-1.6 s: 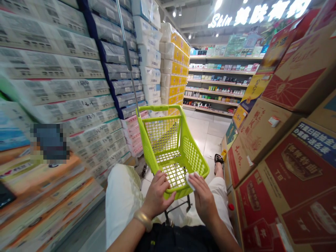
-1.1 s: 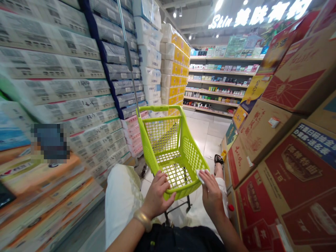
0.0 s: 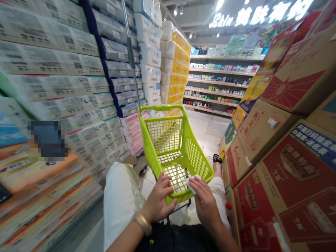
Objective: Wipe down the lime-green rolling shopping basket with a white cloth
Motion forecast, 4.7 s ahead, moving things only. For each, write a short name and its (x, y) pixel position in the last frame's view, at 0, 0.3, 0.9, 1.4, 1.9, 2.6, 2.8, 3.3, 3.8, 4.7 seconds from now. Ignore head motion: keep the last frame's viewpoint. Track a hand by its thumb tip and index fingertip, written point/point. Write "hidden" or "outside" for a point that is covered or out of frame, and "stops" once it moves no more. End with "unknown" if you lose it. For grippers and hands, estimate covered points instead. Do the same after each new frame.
white cloth: (191, 184) (206, 180) (188, 189) (186, 187) (186, 185) (183, 189) (184, 188) (179, 194) (182, 189) (188, 179)
left hand: (176, 199)/(174, 199) (172, 197)/(171, 202) (168, 188)/(173, 180) (175, 193)/(173, 194) (178, 195)/(175, 195) (176, 196)/(173, 196) (176, 196)/(173, 196) (175, 197)/(172, 196) (175, 197)/(172, 197) (176, 199)/(170, 200)
right hand: (198, 191)/(190, 182) (210, 188)/(202, 179) (197, 199)/(188, 191) (193, 198)/(183, 189) (193, 196)/(184, 187) (191, 197)/(180, 188) (192, 196)/(181, 187) (188, 199)/(176, 193) (190, 196)/(179, 189) (193, 189)/(184, 181)

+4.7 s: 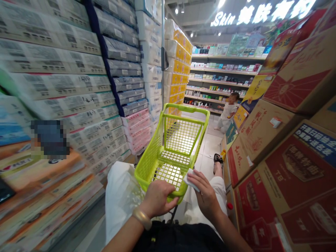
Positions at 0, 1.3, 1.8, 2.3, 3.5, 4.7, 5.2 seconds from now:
lime-green rolling shopping basket: (175, 150) (178, 152) (179, 152) (175, 151) (139, 165) (125, 176) (97, 197)
white cloth: (190, 178) (176, 193) hidden hidden outside outside outside
left hand: (177, 199)/(171, 199) (177, 202)/(170, 199) (180, 206)/(170, 198) (158, 211)/(149, 200) outside outside outside
right hand: (194, 188)/(185, 180) (188, 197)/(176, 192) unknown

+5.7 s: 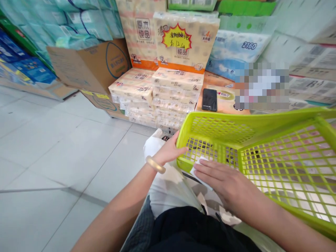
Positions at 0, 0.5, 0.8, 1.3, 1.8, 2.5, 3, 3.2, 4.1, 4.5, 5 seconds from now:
lime-green rolling shopping basket: (247, 160) (243, 159) (238, 159) (241, 159) (242, 157) (250, 157) (252, 160) (251, 158) (249, 156) (252, 156) (254, 158)
white cloth: (197, 171) (183, 166) (182, 170) (184, 169) (182, 166) (191, 169) (185, 163) (180, 162) (181, 161) (212, 176) (217, 178)
left hand: (187, 148)/(187, 130) (181, 144)/(183, 131) (178, 144)/(179, 131) (177, 143)/(179, 133) (177, 143)/(178, 133) (178, 139)/(179, 124) (180, 140)/(189, 135) (177, 138)/(185, 131) (178, 142)/(187, 139) (186, 149)/(188, 148) (187, 164)/(185, 162)
right hand: (209, 179)/(190, 173) (192, 170)/(178, 168) (193, 175)/(177, 171) (192, 175)/(179, 172) (188, 173)/(176, 170) (202, 177)/(188, 170) (192, 170)/(183, 165) (185, 168)/(177, 164) (188, 170)/(180, 165) (226, 190)/(205, 179) (232, 191)/(212, 180)

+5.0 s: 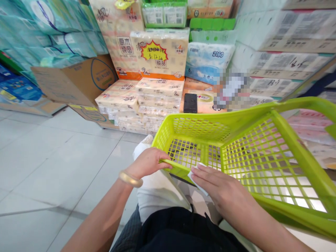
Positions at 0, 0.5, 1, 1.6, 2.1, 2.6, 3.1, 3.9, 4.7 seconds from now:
white cloth: (194, 176) (201, 177) (192, 172) (195, 173) (186, 171) (182, 169) (180, 169) (191, 171) (186, 168)
left hand: (171, 167)/(170, 165) (171, 163)/(169, 163) (172, 163)/(169, 163) (172, 163)/(169, 163) (172, 163)/(171, 163) (172, 164)/(171, 163) (172, 164)/(172, 163) (173, 164)/(172, 163) (179, 169)/(183, 159)
right hand: (207, 186)/(189, 178) (209, 184)/(193, 176) (198, 179)/(185, 172) (202, 180)/(188, 173) (192, 174)/(181, 171) (188, 173)/(177, 169) (187, 172)/(176, 168) (198, 175)/(187, 172) (192, 176)/(181, 168)

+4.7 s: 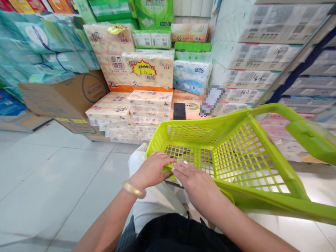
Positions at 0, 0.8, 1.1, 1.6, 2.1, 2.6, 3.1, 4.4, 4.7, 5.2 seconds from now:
white cloth: (177, 172) (196, 179) (184, 175) (182, 175) (183, 174) (193, 177) (198, 180) (188, 177) (213, 182) (216, 182)
left hand: (171, 174)/(174, 165) (169, 170)/(171, 171) (170, 170)/(170, 171) (171, 171)/(169, 171) (170, 170)/(169, 171) (170, 170)/(170, 171) (169, 170)/(169, 172) (170, 169)/(169, 170) stops
right hand: (183, 178)/(172, 172) (203, 182)/(189, 178) (192, 181)/(178, 174) (190, 180)/(178, 173) (194, 179)/(180, 171) (203, 182)/(189, 173) (206, 183)/(192, 175) (200, 183)/(183, 173) (225, 188)/(205, 176) (225, 189)/(206, 176)

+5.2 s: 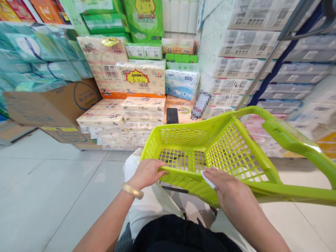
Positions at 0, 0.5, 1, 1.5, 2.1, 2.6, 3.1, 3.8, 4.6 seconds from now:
white cloth: (208, 178) (205, 178) (210, 177) (206, 177) (211, 178) (210, 177) (211, 178) (210, 177) (197, 175)
left hand: (165, 172)/(165, 172) (166, 171)/(167, 169) (168, 173)/(174, 157) (176, 176)/(181, 168) stops
right hand: (216, 184)/(199, 173) (217, 185)/(198, 173) (219, 186)/(203, 173) (217, 186)/(200, 172) (219, 185)/(203, 171) (219, 184)/(202, 172) (222, 187)/(203, 174) (220, 185)/(204, 171) (208, 183)/(193, 172)

